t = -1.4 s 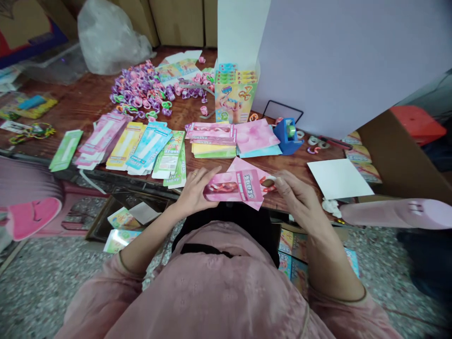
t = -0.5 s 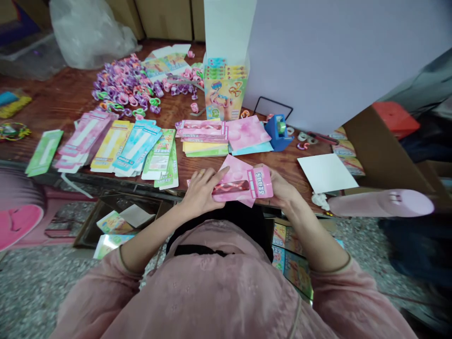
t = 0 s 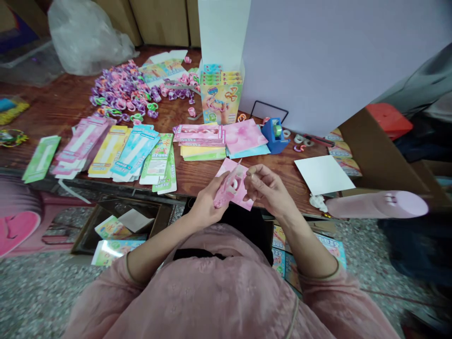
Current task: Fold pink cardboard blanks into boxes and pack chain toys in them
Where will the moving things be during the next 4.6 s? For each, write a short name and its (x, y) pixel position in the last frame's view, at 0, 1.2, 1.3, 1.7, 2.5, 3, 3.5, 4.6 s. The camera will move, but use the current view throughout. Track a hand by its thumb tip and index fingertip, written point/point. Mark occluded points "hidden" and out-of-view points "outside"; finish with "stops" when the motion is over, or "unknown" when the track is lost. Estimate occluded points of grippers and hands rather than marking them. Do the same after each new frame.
pink window toy box: (230, 186) (226, 216) (229, 217) (232, 216) (244, 208) (247, 208) stops
left hand: (230, 199)/(232, 175) (220, 191)/(223, 189) (225, 192)/(227, 190) (228, 192)/(226, 187) (253, 213)/(234, 184) (255, 213)/(236, 185) (257, 219)/(239, 187) (258, 222)/(240, 189)
right hand: (248, 180)/(247, 178) (240, 195)/(238, 194) (242, 198)/(236, 194) (242, 195)/(238, 188) (246, 199)/(240, 189) (247, 195)/(242, 190) (249, 199)/(247, 195) (247, 201)/(246, 197)

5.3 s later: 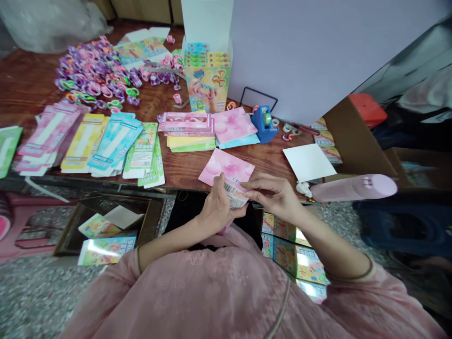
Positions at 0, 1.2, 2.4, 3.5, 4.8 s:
pink window toy box: (233, 200) (209, 189) (220, 175) (179, 126) (187, 117)
left hand: (245, 205)/(225, 172) (208, 168)/(203, 164) (218, 178)/(220, 173) (181, 117)/(159, 92) (194, 120)/(192, 118)
right hand: (243, 195)/(239, 190) (271, 125)/(276, 132) (221, 164)/(224, 172) (175, 165)/(179, 129) (199, 133)/(213, 123)

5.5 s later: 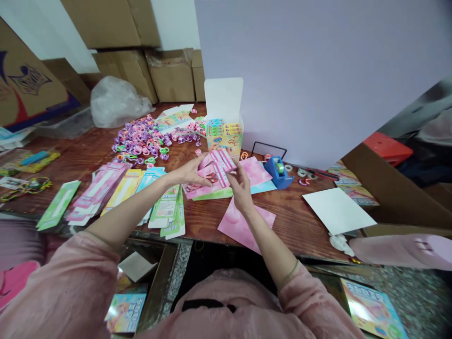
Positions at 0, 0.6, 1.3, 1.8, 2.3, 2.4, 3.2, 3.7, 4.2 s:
pink window toy box: (214, 169) (237, 214) (270, 158) (301, 147) (383, 119) (389, 155) (344, 241) (295, 200) (275, 194)
pink window toy box: (220, 167) (237, 205) (260, 156) (282, 140) (330, 104) (330, 135) (310, 221) (294, 186) (274, 182)
pink window toy box: (227, 162) (235, 199) (249, 153) (264, 146) (312, 122) hidden (309, 292) (296, 202) (265, 196)
colorful display carton with white lid: (224, 137) (224, 137) (224, 137) (231, 146) (242, 160) (244, 185) (234, 218) (237, 217) (237, 215)
left hand: (214, 188)/(217, 154) (246, 225)/(226, 192) (201, 142)/(204, 138) unknown
right hand: (226, 172)/(227, 160) (259, 196)/(233, 190) (246, 178)/(250, 166) unknown

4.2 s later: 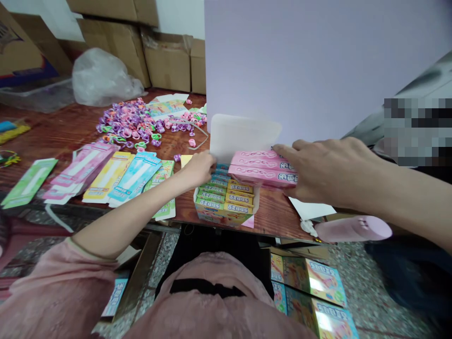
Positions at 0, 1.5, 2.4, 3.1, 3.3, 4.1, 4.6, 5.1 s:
pink window toy box: (263, 176) (272, 211) (271, 214) (277, 173) (260, 175) (245, 170) (250, 172) (246, 174)
pink window toy box: (263, 165) (280, 203) (276, 208) (277, 164) (260, 166) (261, 144) (257, 149) (246, 159)
pink window toy box: (261, 155) (292, 200) (283, 220) stops
right hand: (266, 179)/(276, 157) (280, 223)/(285, 213) (278, 222)/(290, 218) (292, 185)/(286, 162) (279, 171)/(274, 167) (230, 167)/(233, 171) (266, 150)/(256, 136) (253, 161)/(249, 165)

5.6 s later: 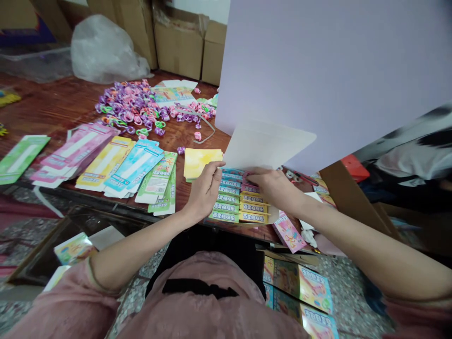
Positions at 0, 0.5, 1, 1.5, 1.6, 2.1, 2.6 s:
pink window toy box: (289, 232) (289, 232) (289, 232) (289, 232) (289, 232) (297, 217) (316, 210)
left hand: (219, 170)/(223, 166) (225, 176)/(235, 175) (233, 192)/(237, 194) (237, 195)/(243, 198) (240, 196)/(246, 197) (235, 193)/(246, 198) (234, 194)/(245, 202)
right hand: (259, 181)/(246, 186) (264, 183)/(253, 180) (263, 197)/(255, 201) (282, 192)/(273, 190) (310, 196)/(299, 192) (301, 237)/(300, 224) (348, 208)/(322, 204)

